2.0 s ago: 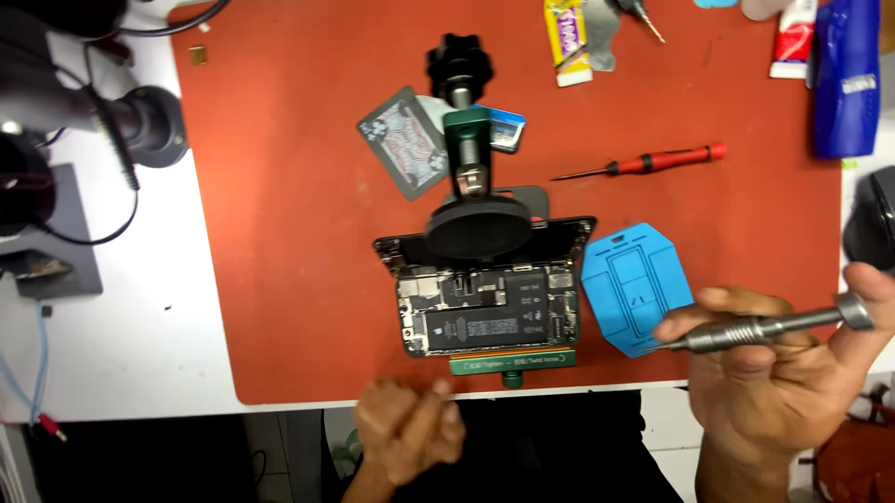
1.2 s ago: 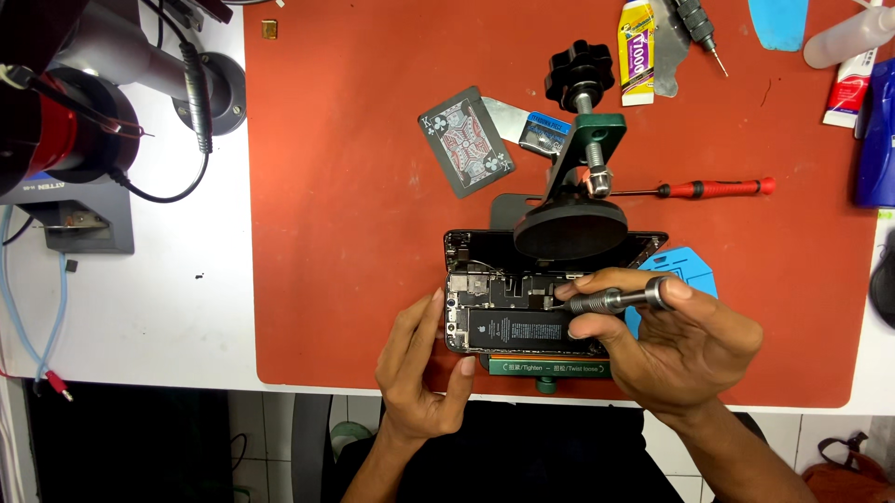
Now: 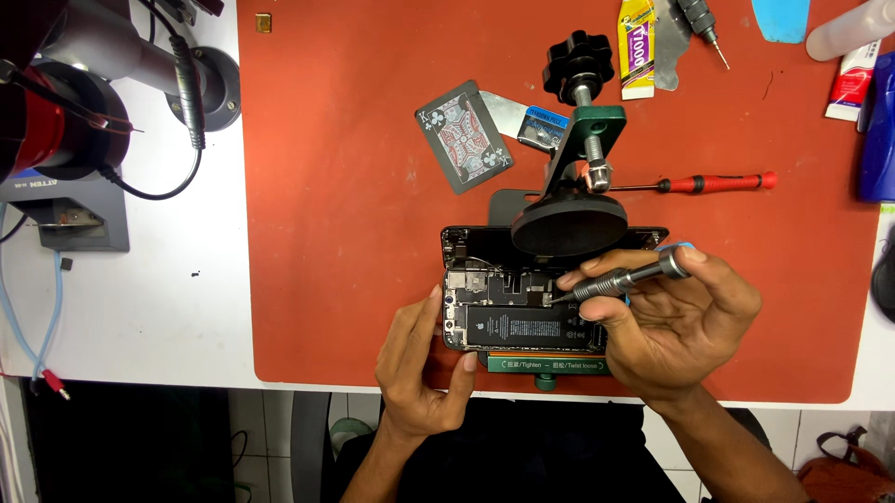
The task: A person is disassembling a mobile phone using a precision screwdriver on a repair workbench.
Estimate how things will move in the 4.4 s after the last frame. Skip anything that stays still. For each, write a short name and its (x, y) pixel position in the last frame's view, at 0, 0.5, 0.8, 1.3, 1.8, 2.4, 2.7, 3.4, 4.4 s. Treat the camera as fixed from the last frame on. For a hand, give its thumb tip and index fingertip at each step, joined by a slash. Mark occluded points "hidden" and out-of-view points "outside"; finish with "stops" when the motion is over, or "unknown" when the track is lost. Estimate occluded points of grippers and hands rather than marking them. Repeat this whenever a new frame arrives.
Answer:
silver precision screwdriver: (618, 281) (582, 321) (581, 325) (579, 322) (585, 323) (591, 321) (591, 327) (587, 327) (688, 312)
right hand: (585, 310)/(685, 268) (534, 353)/(615, 333) (543, 339)/(598, 337) (545, 348)/(596, 335) (590, 329)/(618, 332) (576, 335)/(628, 332) (575, 336)/(630, 339) (597, 330)/(624, 343) (659, 331)/(785, 299)

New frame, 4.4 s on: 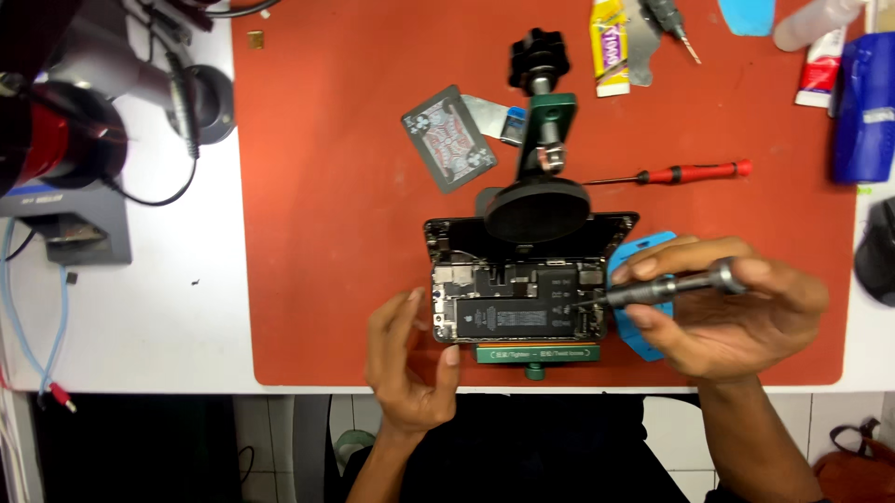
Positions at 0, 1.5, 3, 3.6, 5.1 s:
silver precision screwdriver: (657, 289) (717, 296) (753, 312) (718, 311) (749, 322)
left hand: (452, 347)/(418, 297) (452, 355)/(418, 316) (510, 398)/(514, 390) (642, 373)/(633, 361) (682, 358)/(679, 321)
right hand: (634, 311)/(741, 268) (698, 308)/(775, 271) (730, 317)/(827, 296) (695, 318)/(792, 294) (728, 330)/(822, 311)

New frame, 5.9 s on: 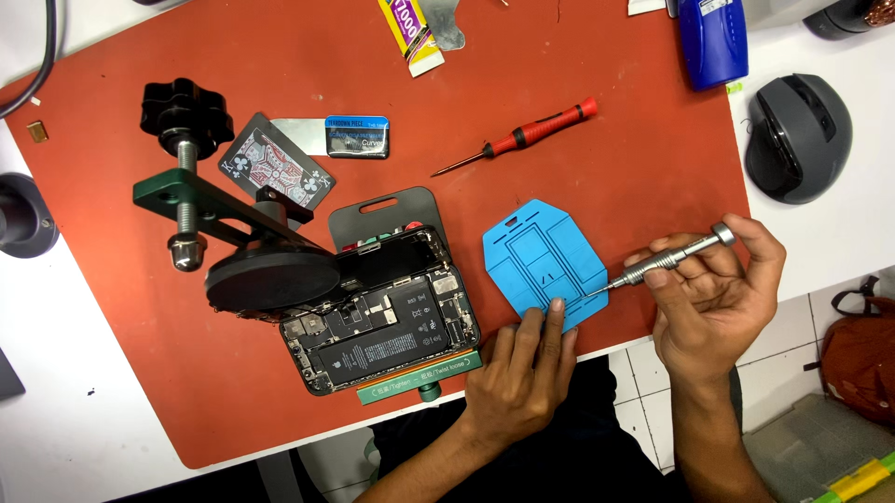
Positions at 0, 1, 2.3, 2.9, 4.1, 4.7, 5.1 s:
silver precision screwdriver: (663, 260) (660, 254) (502, 287) (424, 361) (412, 365) (615, 290) (607, 284)
small metal connector bracket: (389, 312) (389, 312) (389, 312) (389, 312) hidden hidden (561, 290)
left hand: (577, 329)/(556, 302) (514, 422)/(524, 409) (380, 353)/(363, 323) (253, 418)/(248, 400) (242, 411)/(241, 393) (243, 399)/(243, 383) (252, 392)/(249, 376)
right hand: (652, 269)/(727, 225) (654, 267)/(756, 213) (498, 302)/(561, 249) (428, 325)/(380, 327) (376, 318)/(384, 323) (596, 283)/(579, 276) (564, 290)/(559, 280)

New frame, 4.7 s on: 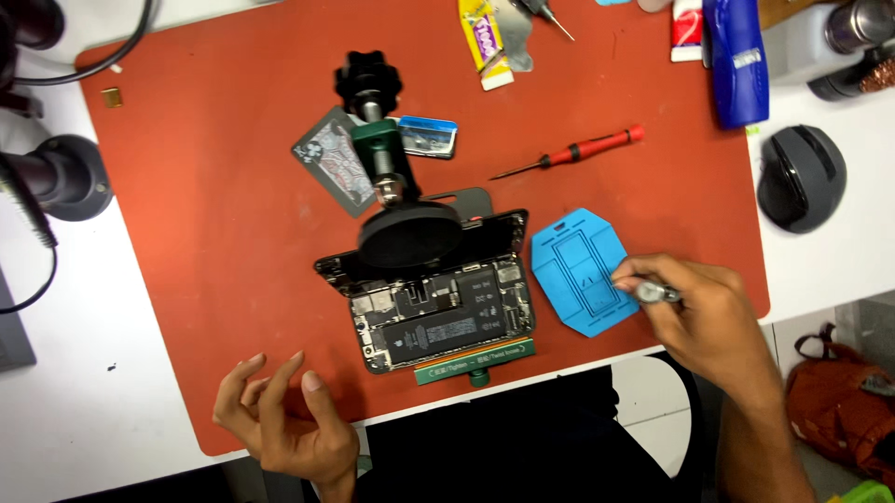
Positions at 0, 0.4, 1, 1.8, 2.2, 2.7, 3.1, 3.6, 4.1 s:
silver precision screwdriver: (657, 292) (647, 288) (669, 292) (659, 316) (665, 297) (678, 290) (659, 316) (677, 284) (723, 225)
left hand: (303, 370)/(301, 356) (310, 365)/(307, 350) (311, 367)/(308, 353) (304, 379)/(302, 364) (306, 379)/(306, 364) (309, 377)/(310, 362) (309, 374)/(309, 361) (307, 376)/(308, 361) (321, 363)/(310, 348)
right hand: (639, 285)/(624, 278) (606, 292)/(600, 283) (621, 290)/(610, 278) (622, 317)/(613, 293) (621, 298)/(613, 287) (636, 292)/(624, 277) (625, 316)/(617, 301) (650, 303)/(643, 269) (709, 241)/(776, 169)

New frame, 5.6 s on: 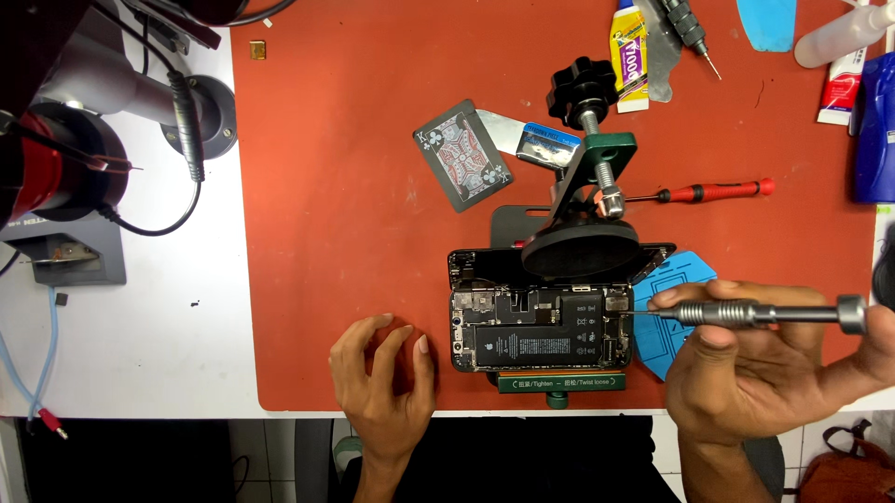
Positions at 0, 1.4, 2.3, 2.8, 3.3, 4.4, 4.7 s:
silver precision screwdriver: (738, 313) (735, 345) (699, 348) (717, 329) (679, 319) (600, 315) (599, 313)
left hand: (418, 338)/(410, 332) (418, 336)/(410, 331) (417, 339)/(407, 332) (422, 346)/(411, 333) (466, 358)/(433, 288) (478, 364)/(448, 295) (478, 363)/(451, 294)
right hand: (714, 316)/(869, 327) (721, 355)/(734, 321) (696, 378)/(674, 371) (714, 356)/(670, 305) (659, 333)/(782, 302) (573, 316)/(665, 335) (574, 315)/(662, 329)

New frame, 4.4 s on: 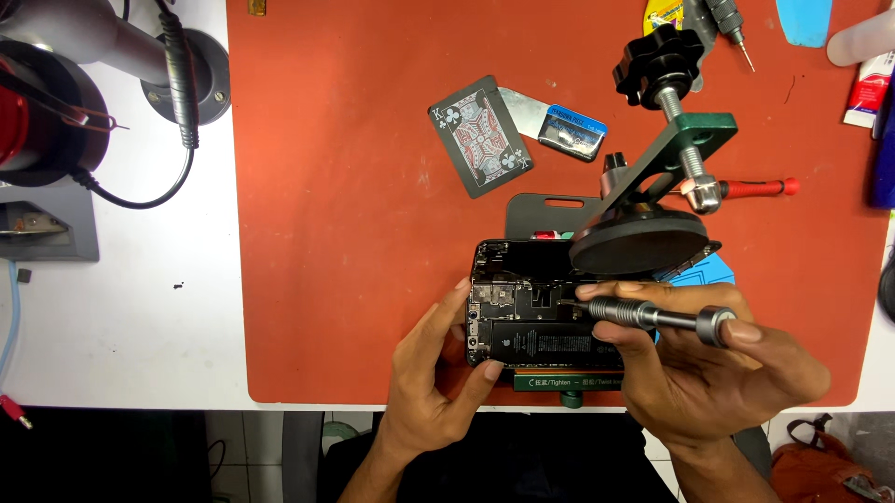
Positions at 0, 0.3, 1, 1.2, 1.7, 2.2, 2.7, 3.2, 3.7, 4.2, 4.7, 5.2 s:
silver precision screwdriver: (646, 316) (644, 313) (638, 311) (636, 312) (628, 330) (617, 333) (625, 332) (626, 332) (623, 330) (625, 333) (624, 327) (679, 311)
right hand: (610, 315)/(728, 342) (610, 314)/(724, 336) (604, 314)/(711, 334) (602, 314)/(712, 336) (568, 329)/(699, 363) (580, 328)/(662, 353) (580, 335)/(686, 367) (625, 343)/(694, 356) (609, 336)/(682, 364) (598, 353)/(695, 366) (585, 334)/(687, 353) (642, 329)/(774, 317)

